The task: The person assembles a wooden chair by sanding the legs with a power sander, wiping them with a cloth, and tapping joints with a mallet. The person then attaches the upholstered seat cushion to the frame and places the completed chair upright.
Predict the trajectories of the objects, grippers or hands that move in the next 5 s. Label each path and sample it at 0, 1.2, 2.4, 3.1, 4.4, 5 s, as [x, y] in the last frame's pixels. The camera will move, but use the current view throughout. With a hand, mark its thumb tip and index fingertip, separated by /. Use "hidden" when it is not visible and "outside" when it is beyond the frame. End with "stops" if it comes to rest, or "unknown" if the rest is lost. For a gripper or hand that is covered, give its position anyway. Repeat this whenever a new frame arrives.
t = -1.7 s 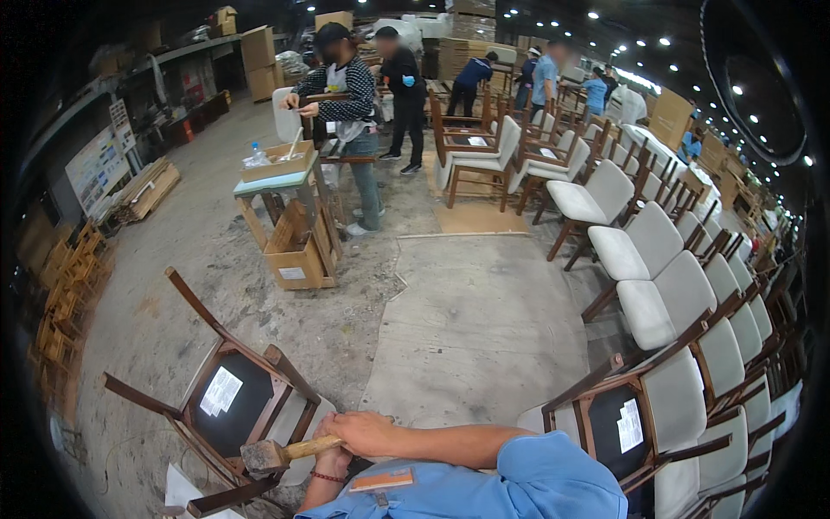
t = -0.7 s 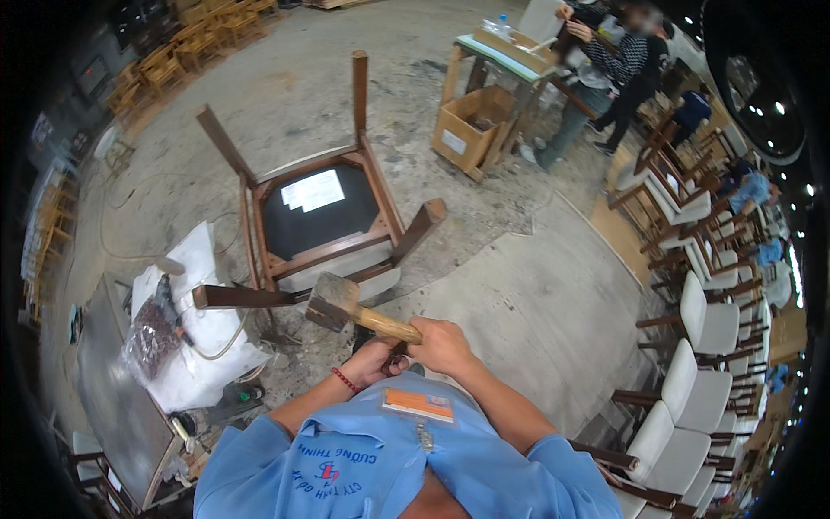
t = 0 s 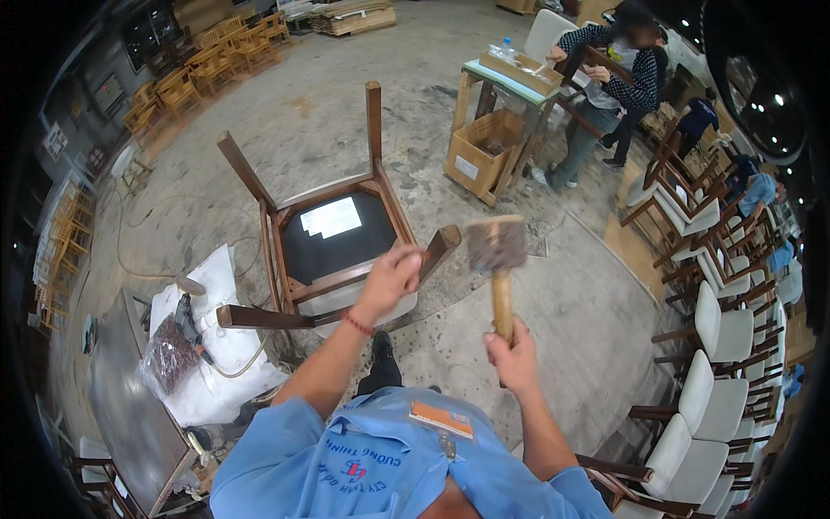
wooden mallet: [499, 272] [488, 213] [431, 119] [401, 67] [397, 11] [455, 24]
left hand: [419, 259]/[427, 257] [439, 232]/[446, 227] [421, 192]/[432, 192] [381, 98]/[386, 97] [376, 89]/[384, 89] [345, 146]/[349, 149]
right hand: [485, 336]/[490, 326] [540, 280]/[540, 250] [442, 183]/[448, 184] [401, 99]/[405, 105] [415, 46]/[428, 38] [467, 59]/[475, 53]

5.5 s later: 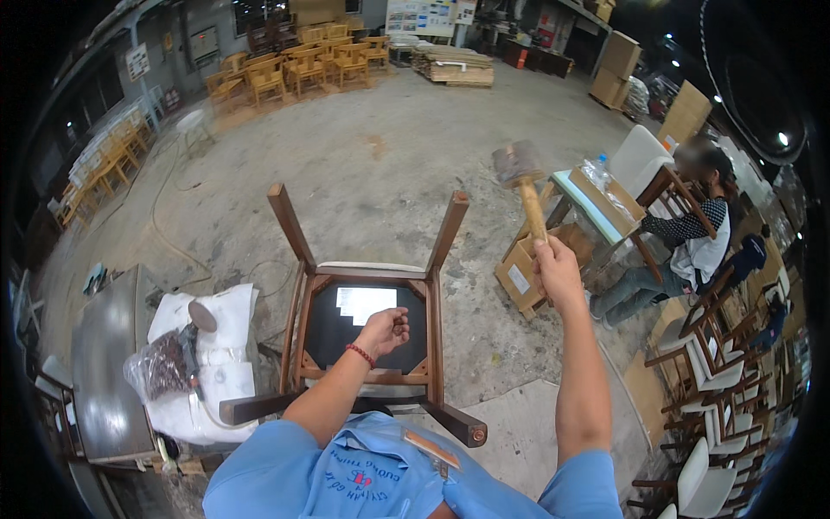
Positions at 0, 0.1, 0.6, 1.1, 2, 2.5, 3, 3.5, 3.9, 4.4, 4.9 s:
wooden mallet: [527, 192] [526, 198] [437, 207] [365, 156] [317, 156] [327, 182] [296, 176] [320, 176] [355, 158] [362, 209] [293, 368]
left hand: [404, 313]/[409, 312] [409, 311]/[417, 309] [447, 260]/[457, 270] [353, 211]/[364, 221] [272, 188]/[277, 186] [281, 190]/[288, 188] [283, 192]/[290, 189] [295, 215]/[294, 205] [287, 249]/[293, 252] [384, 322]/[390, 305] [327, 448]/[326, 430]
right hand: [532, 246]/[529, 248] [521, 264]/[522, 267] [448, 277]/[458, 263] [363, 214]/[374, 211] [334, 194]/[331, 201] [350, 219]/[349, 222] [330, 190]/[333, 171] [355, 189]/[353, 181] [382, 191]/[385, 189] [382, 312]/[397, 303] [331, 439]/[337, 427]

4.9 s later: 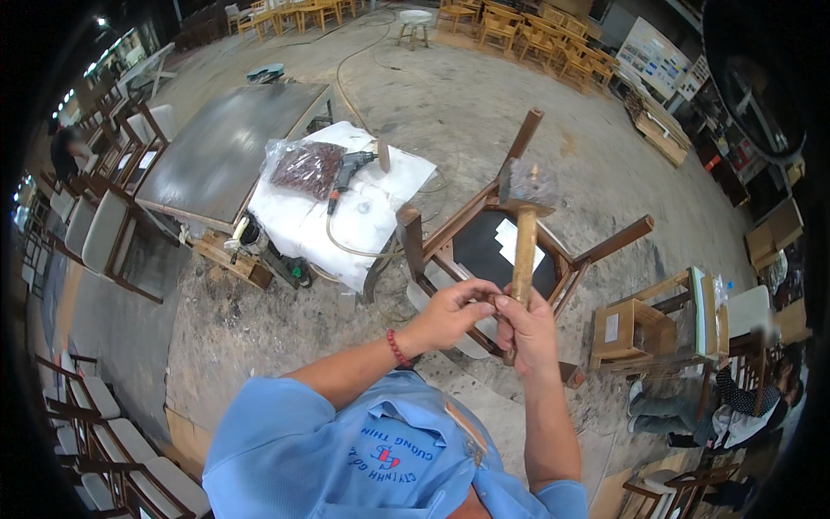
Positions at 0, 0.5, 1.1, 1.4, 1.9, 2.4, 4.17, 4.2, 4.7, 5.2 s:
wooden mallet: [527, 221] [523, 221] [459, 213] [431, 172] [496, 231] [417, 327] hidden hidden hidden hidden
wooden chair with white upholstery: [499, 257] [499, 257] [499, 257] [499, 257] [499, 257] [499, 257] [516, 296] [522, 305] [533, 414] [515, 482]
left hand: [488, 303]/[496, 289] [405, 207]/[416, 204] [407, 210]/[416, 205] [413, 216]/[418, 203] [418, 236]/[407, 212] [313, 211]/[317, 212] [492, 375]/[498, 357] [511, 381]/[515, 361] [612, 447]/[598, 433] outside/[551, 514]
right hand: [506, 295]/[510, 292] [520, 295]/[509, 293] [493, 279]/[498, 254] [492, 240]/[498, 199] [529, 281]/[528, 261] [421, 363]/[428, 366] [379, 434]/[374, 430] [387, 437]/[382, 432] [414, 505]/[416, 502] [407, 486]/[395, 484]

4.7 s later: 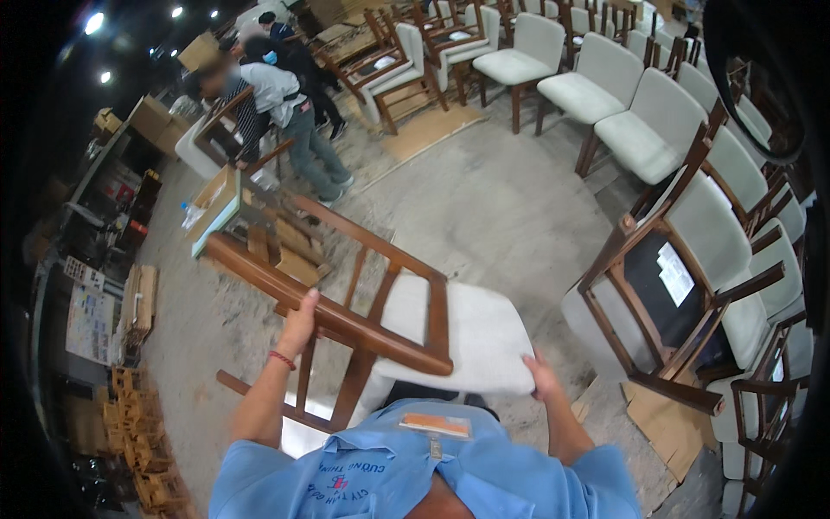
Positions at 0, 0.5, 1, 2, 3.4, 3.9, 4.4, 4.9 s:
wooden chair with white upholstery: [370, 344] [439, 275] [425, 220] [399, 137] hidden hidden hidden hidden
left hand: [315, 289]/[321, 306] [445, 196]/[438, 218] [428, 164]/[422, 175] [414, 329]/[416, 338] [606, 465]/[603, 457] [704, 510]/[699, 506] unknown
right hand: [523, 356]/[524, 346] [517, 369]/[527, 371] [505, 230]/[504, 245] [431, 255]/[437, 253] outside outside outside unknown

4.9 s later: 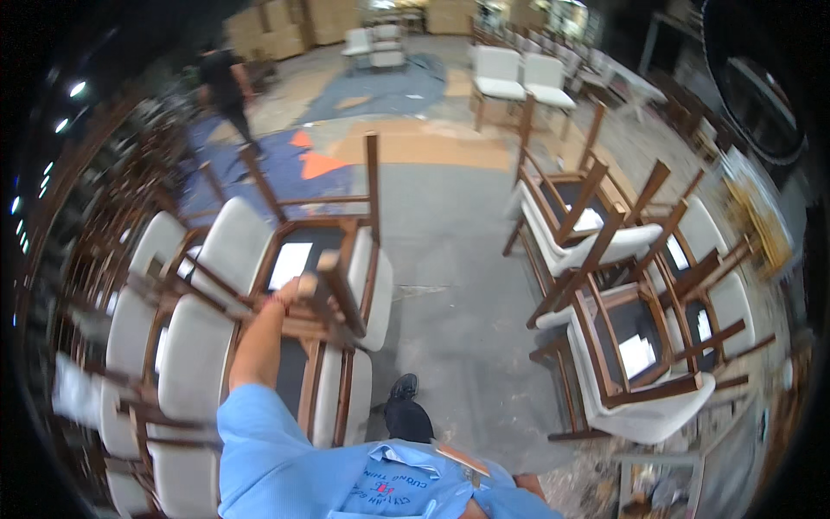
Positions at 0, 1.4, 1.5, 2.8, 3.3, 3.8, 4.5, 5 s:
wooden chair with white upholstery: [311, 263] [518, 252] [566, 271] hidden hidden hidden hidden hidden
left hand: [305, 281]/[313, 275] [727, 202]/[687, 125] unknown
right hand: [508, 472]/[505, 468] [542, 453]/[519, 442] [582, 505]/[569, 481] unknown

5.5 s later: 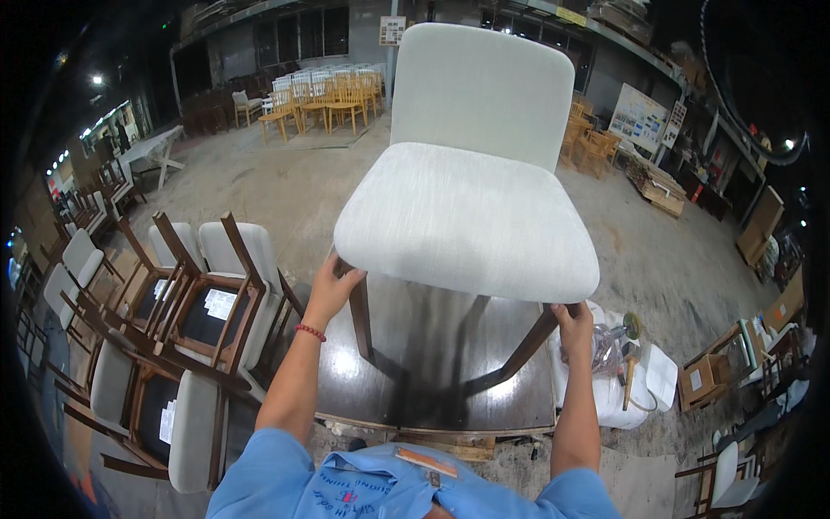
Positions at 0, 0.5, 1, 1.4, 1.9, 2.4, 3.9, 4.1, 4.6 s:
wooden chair with white upholstery: [467, 221] [464, 242] [435, 258] [458, 260] [447, 249] [449, 216] [455, 268] [436, 286] [437, 280]
left hand: [362, 270]/[354, 253] [348, 278]/[338, 262] [339, 256]/[324, 249] [358, 268]/[345, 258] [375, 278]/[374, 275] [414, 259]/[410, 263] [339, 342]/[327, 325] [308, 324]/[293, 304] [317, 298]/[309, 285]
right hand: [554, 302]/[562, 290] [555, 312]/[566, 299] [519, 462]/[516, 461] [522, 410]/[536, 400] [521, 300]/[529, 300] [514, 271]/[518, 272] [527, 327]/[534, 315] [501, 382]/[511, 370] [508, 459]/[527, 450]

